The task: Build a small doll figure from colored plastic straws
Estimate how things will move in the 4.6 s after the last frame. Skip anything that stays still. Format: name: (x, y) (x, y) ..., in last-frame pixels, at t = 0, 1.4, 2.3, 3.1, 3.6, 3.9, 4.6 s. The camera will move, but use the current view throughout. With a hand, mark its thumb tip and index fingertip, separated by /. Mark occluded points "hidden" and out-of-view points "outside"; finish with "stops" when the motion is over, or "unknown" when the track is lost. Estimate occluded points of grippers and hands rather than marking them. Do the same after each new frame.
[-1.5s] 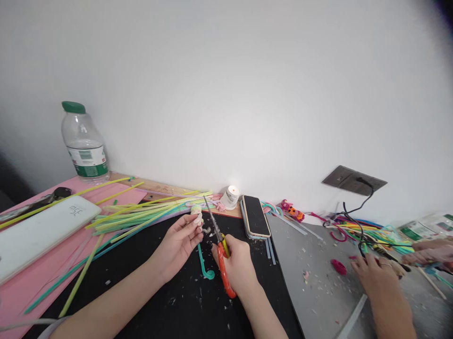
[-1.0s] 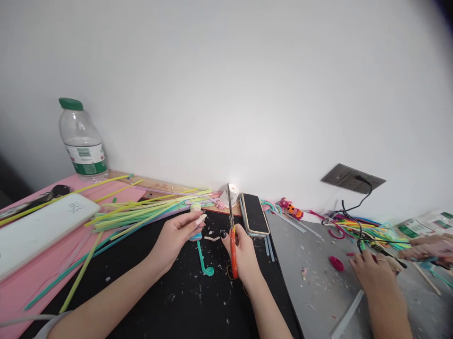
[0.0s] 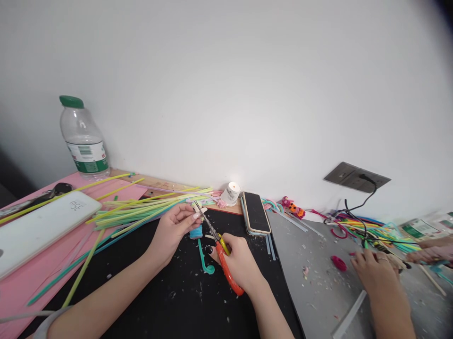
left hand: (201, 213)/(195, 212) (196, 222)/(198, 209) (195, 223)/(198, 209) (198, 220)/(201, 205) (201, 219)/(203, 210) (200, 211)/(197, 211) (200, 211)/(207, 207)
right hand: (214, 251)/(230, 255) (206, 263)/(226, 264) (204, 265)/(227, 266) (216, 247)/(215, 272) (219, 248)/(215, 271) (210, 247)/(224, 258) (210, 250)/(224, 260)

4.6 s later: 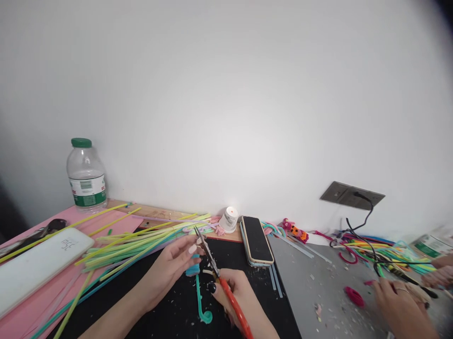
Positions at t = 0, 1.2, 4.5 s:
scissors with red and yellow handles: (219, 279) (241, 271) (227, 258)
left hand: (197, 244)/(204, 238) (177, 232)/(179, 232) unknown
right hand: (207, 290)/(223, 301) (231, 274)/(244, 286) (239, 258)/(233, 264)

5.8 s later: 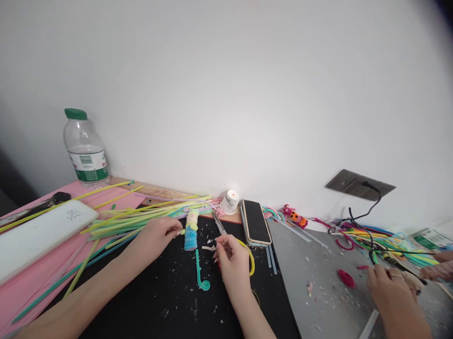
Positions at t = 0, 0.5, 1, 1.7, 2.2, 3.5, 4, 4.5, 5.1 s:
blue and yellow doll figure: (191, 231) (195, 230) (199, 231) (201, 235) (201, 235) (202, 233) (202, 232) (201, 231) (203, 226)
left hand: (180, 230)/(181, 236) (197, 234)/(193, 211) (207, 234)/(208, 233) (206, 234)/(210, 227) (204, 235)/(208, 234) (205, 239)/(208, 237) (206, 239)/(209, 238) (206, 240)/(209, 238) (208, 242)/(210, 226)
right hand: (220, 243)/(216, 243) (214, 247)/(212, 247) (209, 249)/(211, 252) (207, 253)/(207, 254) (209, 249)/(206, 252) (211, 250)/(203, 251) (217, 247)/(207, 245) (215, 248)/(209, 251) (211, 252)/(207, 257)

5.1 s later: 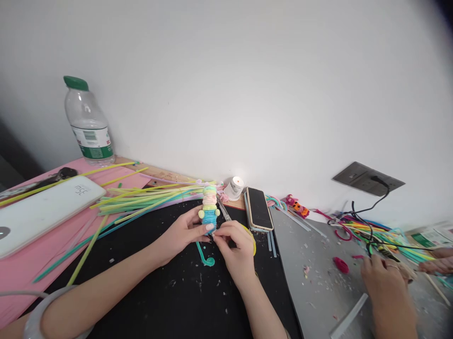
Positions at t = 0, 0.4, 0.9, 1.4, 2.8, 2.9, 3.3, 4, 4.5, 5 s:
blue and yellow doll figure: (210, 209) (207, 209) (208, 212) (220, 223) stops
left hand: (214, 224)/(216, 210) (213, 221)/(215, 212) (213, 223)/(214, 212) (209, 227)/(212, 220) (210, 238)/(220, 235) (210, 238)/(219, 237) (209, 238)/(214, 242) (211, 237)/(218, 233) (217, 236)/(223, 237) (207, 221)/(214, 218)
right hand: (217, 233)/(213, 237) (221, 232)/(217, 230) (220, 231)/(221, 228) (219, 231)/(216, 228) (217, 234)/(218, 241) (217, 235)/(217, 242) (213, 240)/(214, 247) (218, 235)/(219, 235) (221, 232)/(214, 226) (225, 228)/(221, 229)

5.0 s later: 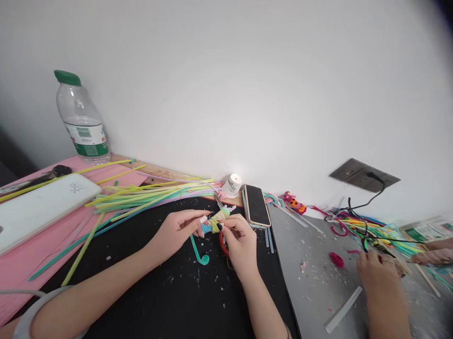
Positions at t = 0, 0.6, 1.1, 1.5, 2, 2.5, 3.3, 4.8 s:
blue and yellow doll figure: (215, 221) (215, 221) (215, 221) (215, 221) (215, 221) (215, 221) (208, 208) (201, 212)
left hand: (204, 218)/(211, 214) (199, 212)/(206, 209) (205, 226)/(210, 216) (207, 223)/(212, 219) (210, 226)/(208, 235) (204, 216)/(205, 214) (207, 216)/(209, 215) (211, 221)/(208, 219)
right hand: (223, 225)/(218, 225) (222, 226)/(219, 222) (218, 225)/(217, 219) (218, 225)/(213, 219) (214, 229)/(202, 220) (217, 227)/(212, 222) (224, 222)/(218, 215) (215, 229)/(212, 233)

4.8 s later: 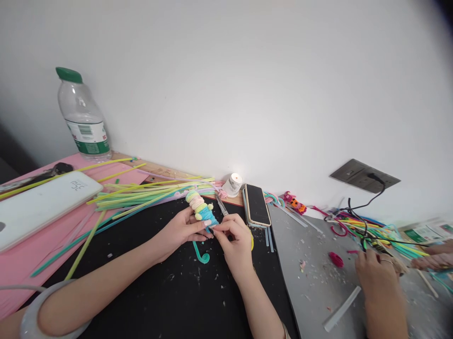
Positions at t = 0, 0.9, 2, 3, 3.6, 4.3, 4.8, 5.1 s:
blue and yellow doll figure: (202, 211) (203, 207) (205, 209) (203, 206) (206, 207) (214, 215) stops
left hand: (212, 220)/(209, 217) (210, 219)/(211, 213) (213, 224)/(213, 219) (208, 215)/(209, 212) (210, 222)/(211, 208) (211, 237)/(216, 228) (209, 233)/(206, 239) (206, 230)/(204, 236)
right hand: (216, 228)/(213, 232) (218, 227)/(212, 224) (214, 229)/(209, 224) (225, 222)/(221, 217) (225, 223)/(221, 222) (213, 228)/(214, 227) (210, 229)/(211, 231) (207, 231)/(214, 226)

